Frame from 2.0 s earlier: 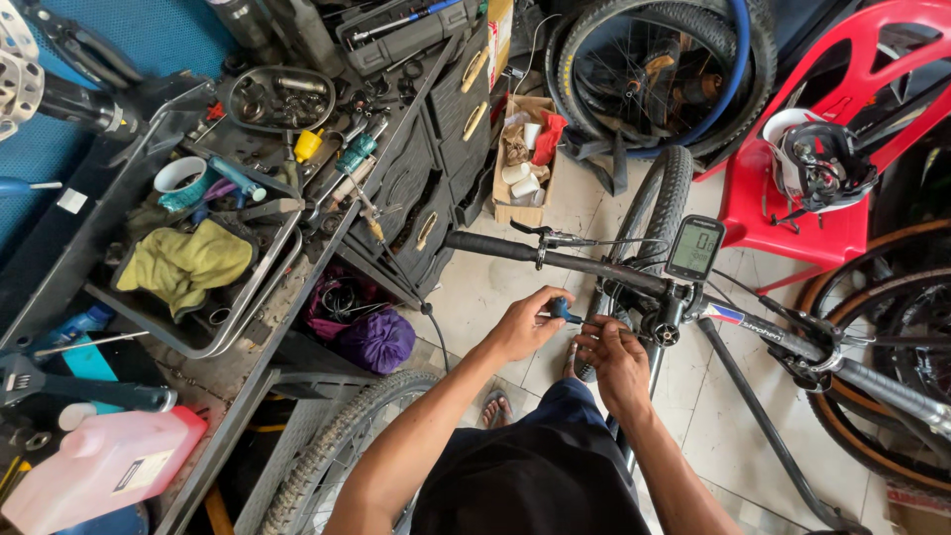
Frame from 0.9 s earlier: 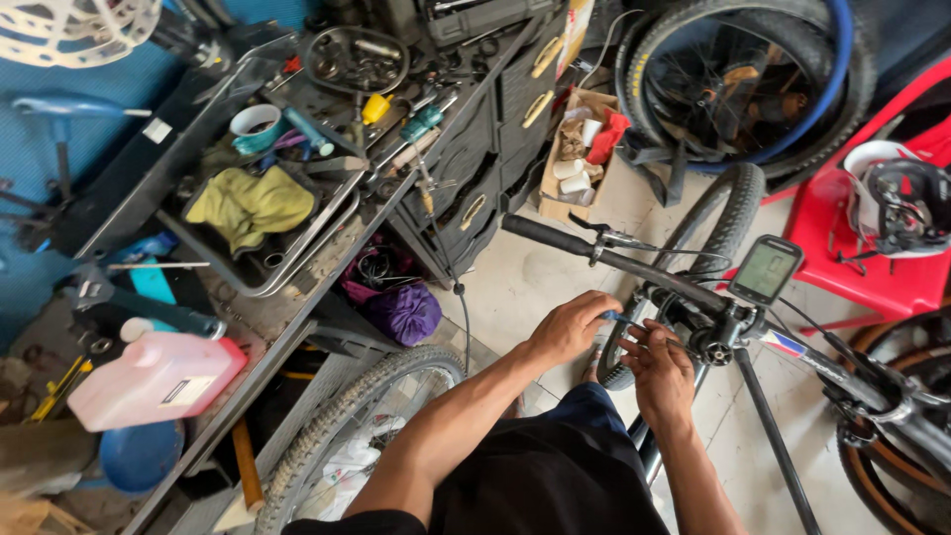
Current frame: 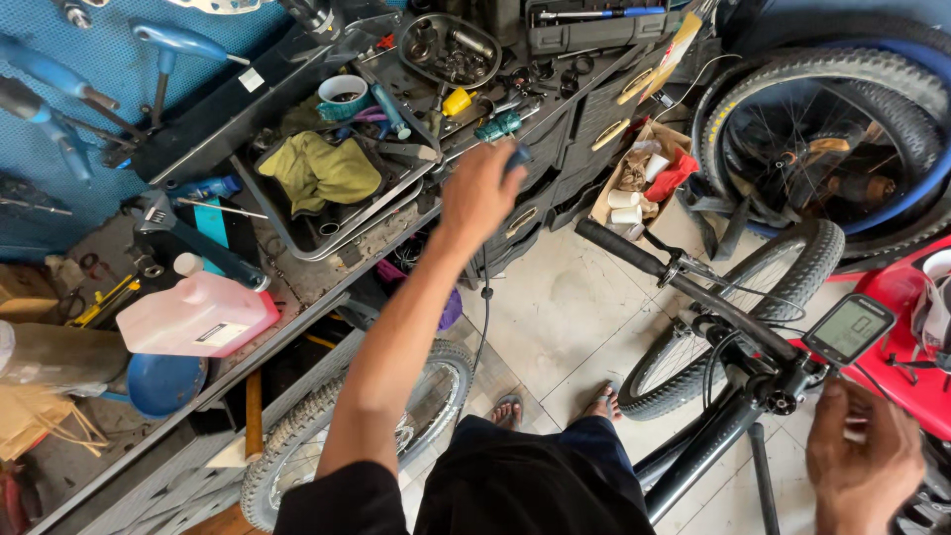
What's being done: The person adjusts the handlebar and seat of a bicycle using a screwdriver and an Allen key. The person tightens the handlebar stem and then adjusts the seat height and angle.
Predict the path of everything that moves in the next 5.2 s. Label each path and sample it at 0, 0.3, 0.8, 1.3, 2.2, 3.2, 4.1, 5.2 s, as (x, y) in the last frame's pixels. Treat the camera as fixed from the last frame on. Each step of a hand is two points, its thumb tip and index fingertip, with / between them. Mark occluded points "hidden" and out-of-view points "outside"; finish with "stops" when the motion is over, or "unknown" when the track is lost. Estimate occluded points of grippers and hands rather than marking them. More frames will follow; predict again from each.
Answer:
black mountain bike: (780, 386) (751, 387) (763, 362) (741, 339) (737, 185) hidden (746, 312) (774, 317)
small blue-handled screwdriver: (516, 158) (499, 133) (474, 97) stops
blue T-handle Allen key: hidden hidden hidden hidden hidden outside outside (818, 417)
left hand: (524, 172)/(515, 148) (472, 116)/(471, 103) (618, 287)/(618, 242) (600, 278)/(592, 267) (608, 247)/(603, 247) unknown
right hand: (834, 394)/(833, 394) (804, 378)/(807, 374) (689, 268)/(696, 260) (692, 126)/(693, 118) outside outside outside (835, 429)/(857, 418)

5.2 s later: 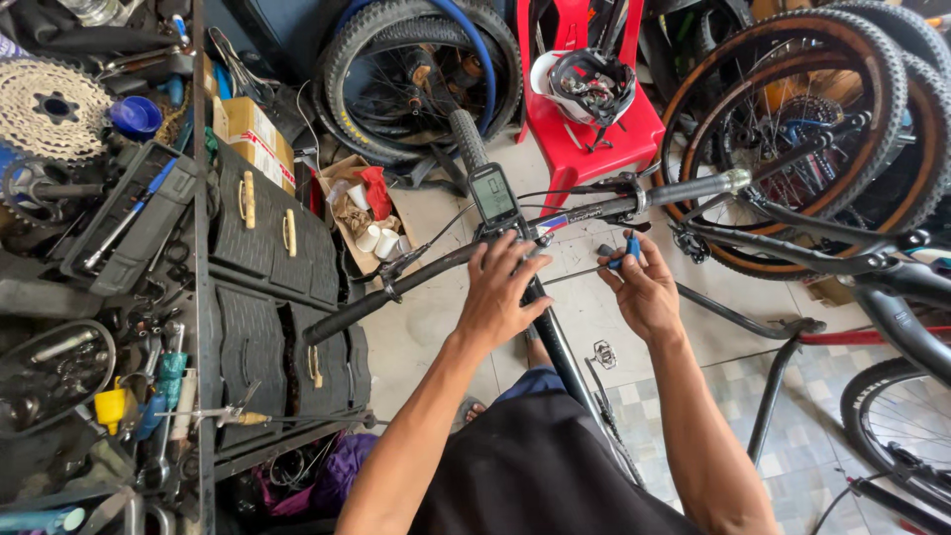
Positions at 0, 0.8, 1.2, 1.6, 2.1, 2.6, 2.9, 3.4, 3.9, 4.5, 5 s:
black mountain bike: (513, 260) (517, 251) (515, 250) (514, 251) (514, 245) (514, 242) (511, 241) (498, 246) stops
blue T-handle Allen key: (615, 260) (608, 255) (606, 261) (606, 257) (606, 260) (608, 259) (616, 265) (475, 286) (448, 289) stops
left hand: (548, 303)/(545, 259) (555, 287)/(553, 268) (547, 283)/(549, 274) (547, 280)/(548, 271) (553, 281)/(550, 271) (555, 279)/(553, 271) (534, 269)/(537, 250) (514, 304)/(523, 290) (485, 274)/(485, 262) (490, 277)/(491, 269) (491, 277)/(491, 268)
right hand: (629, 256)/(629, 233) (617, 255)/(617, 233) (625, 259)/(613, 246) (621, 244)/(612, 246) (612, 225)/(604, 252) (610, 229)/(606, 255) (628, 238)/(621, 253) (477, 301)/(461, 290) (456, 291)/(439, 301) (464, 301)/(450, 309) (465, 304)/(448, 309)

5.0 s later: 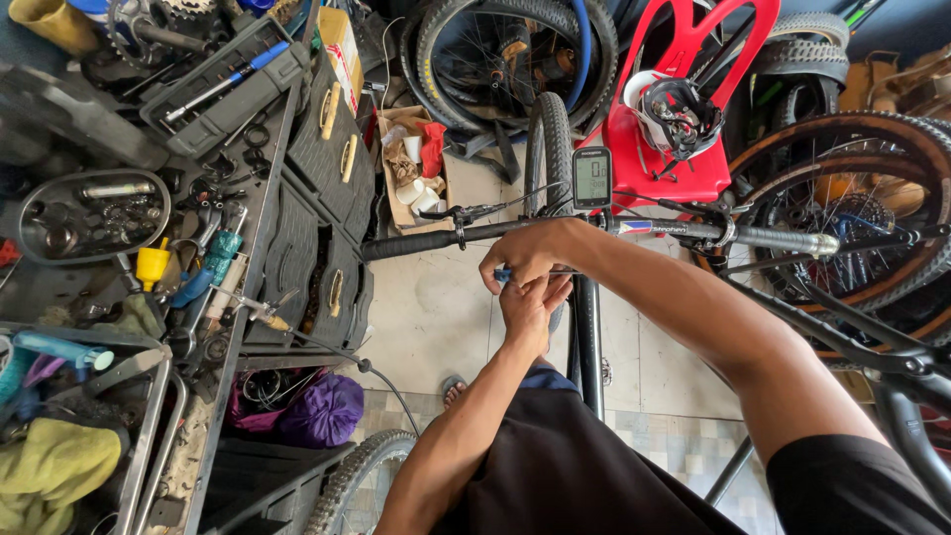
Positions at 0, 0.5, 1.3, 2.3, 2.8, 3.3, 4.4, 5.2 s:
black mountain bike: (591, 238) (591, 238) (591, 238) (593, 237) (592, 233) (592, 236) (617, 244) (589, 246)
blue T-handle Allen key: (504, 275) (509, 272) (505, 278) (507, 270) (506, 273) (504, 273) (615, 296) (674, 282)
left hand: (544, 270)/(544, 262) (483, 270)/(510, 285) (505, 274)/(497, 288) (503, 247)/(504, 253) (495, 253)/(496, 260) (495, 254)/(488, 265) (606, 313)/(613, 262) (588, 300)/(612, 257)
right hand: (521, 289)/(501, 289) (517, 281)/(501, 260) (537, 281)/(534, 272) (537, 276)/(537, 271) (534, 277)/(536, 271) (535, 275)/(538, 272) (591, 310)/(612, 251) (687, 288)/(686, 273)

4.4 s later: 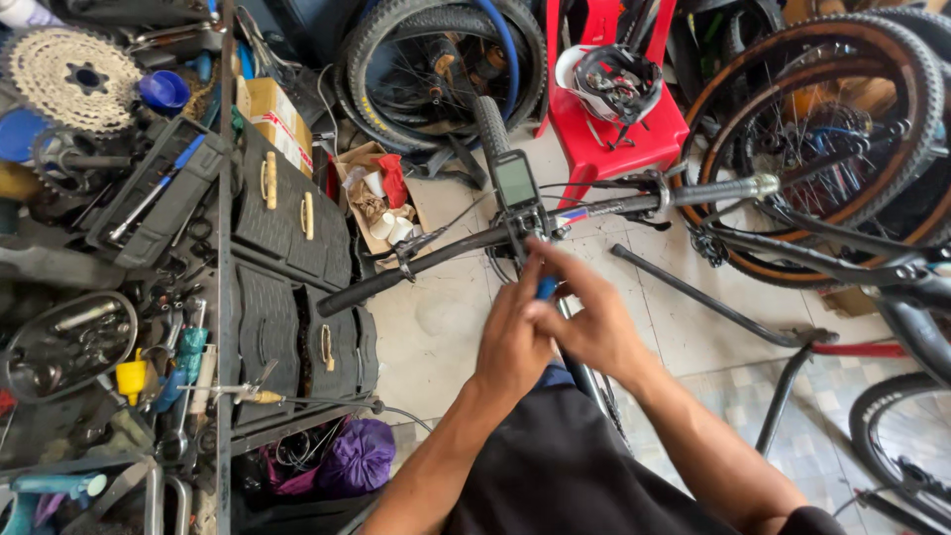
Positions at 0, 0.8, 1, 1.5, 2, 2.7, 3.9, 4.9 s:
blue T-handle Allen key: (545, 288) (624, 251) (621, 253) (618, 254) (613, 254) (616, 251) (619, 250) (574, 258)
left hand: (545, 306)/(532, 257) (544, 290)/(556, 243) (545, 289)/(552, 253) (550, 285)/(552, 260) (563, 277)/(553, 265) (564, 272)/(554, 269) (566, 273)/(557, 270) (541, 310)/(542, 275)
right hand: (524, 309)/(531, 246) (636, 254)/(632, 239) (629, 255)/(627, 241) (626, 256)/(622, 243) (623, 262)/(616, 245) (627, 247)/(621, 245) (623, 218)/(624, 257) (570, 276)/(571, 255)

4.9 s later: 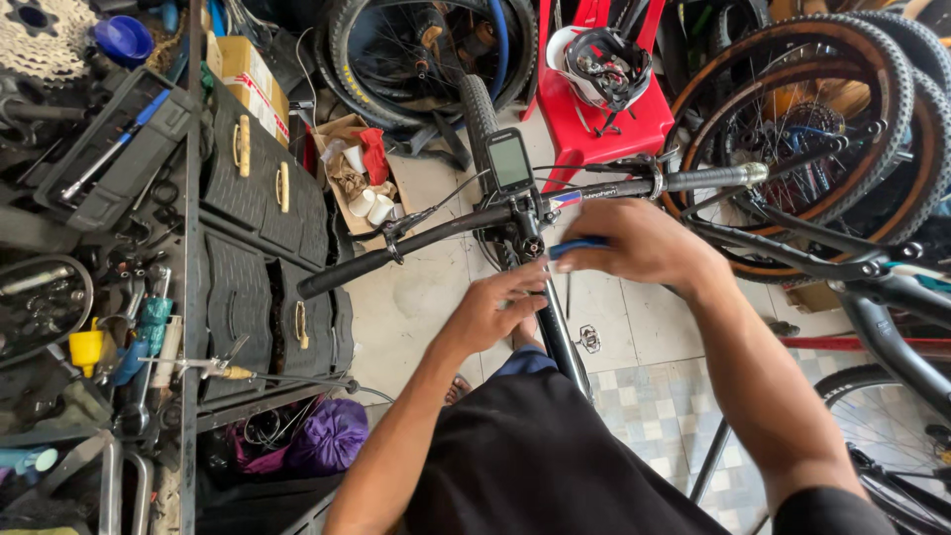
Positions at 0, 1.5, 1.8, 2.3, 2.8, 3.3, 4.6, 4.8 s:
blue T-handle Allen key: (572, 248) (446, 253) (448, 252) (451, 261) (453, 268) (453, 272) hidden hidden
left hand: (536, 301)/(538, 265) (486, 259)/(503, 246) (514, 260)/(501, 253) (488, 256)/(509, 247) (443, 283)/(476, 284) (433, 247)/(482, 274) (446, 266)/(460, 265) (445, 265)/(466, 263)
right hand: (567, 266)/(569, 246) (437, 261)/(437, 226) (439, 261)/(438, 221) (443, 272)/(442, 245) (450, 284)/(446, 255) (454, 289)/(447, 258) (453, 288)/(453, 271) (454, 288)/(450, 270)

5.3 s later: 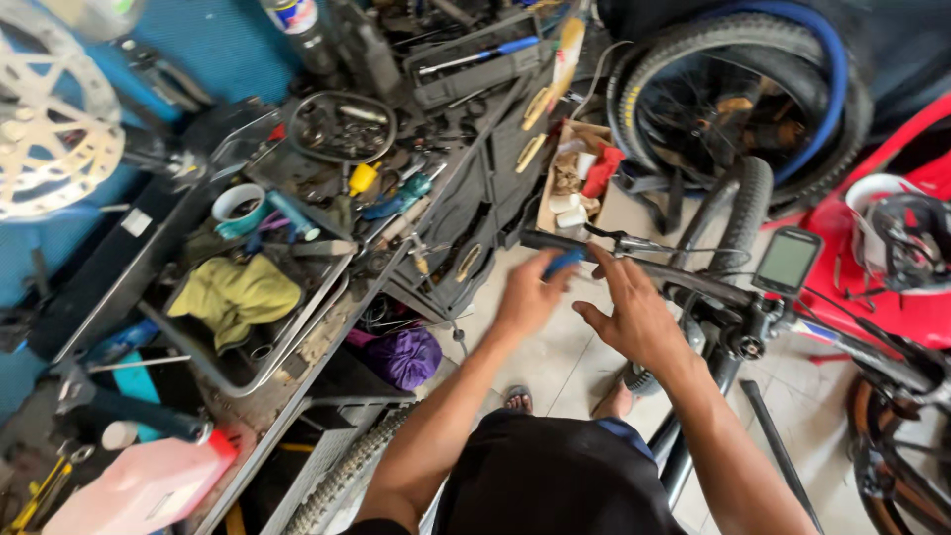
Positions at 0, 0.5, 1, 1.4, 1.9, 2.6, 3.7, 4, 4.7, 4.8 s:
black mountain bike: (750, 327) (746, 331) (709, 318) (705, 324) (694, 330) (720, 347) (727, 369) (719, 363) (710, 374) (707, 375)
blue T-handle Allen key: (562, 265) (473, 216) (395, 173) stops
left hand: (569, 265)/(567, 260) (374, 182)/(365, 176) (520, 219)/(512, 177) (552, 261)/(569, 215) (546, 270)/(561, 228) (566, 302)/(556, 276) (573, 309)/(573, 280) (573, 314)/(572, 281) (573, 320)/(567, 291) (571, 322)/(571, 287)
right hand: (583, 305)/(593, 248) (600, 305)/(604, 266) (743, 309)/(763, 277) (893, 417)/(921, 344) (891, 402)/(914, 360) (937, 394)/outside (788, 408)/(783, 396) (898, 457)/(944, 387) (910, 453)/(921, 421) (914, 460)/(919, 423)

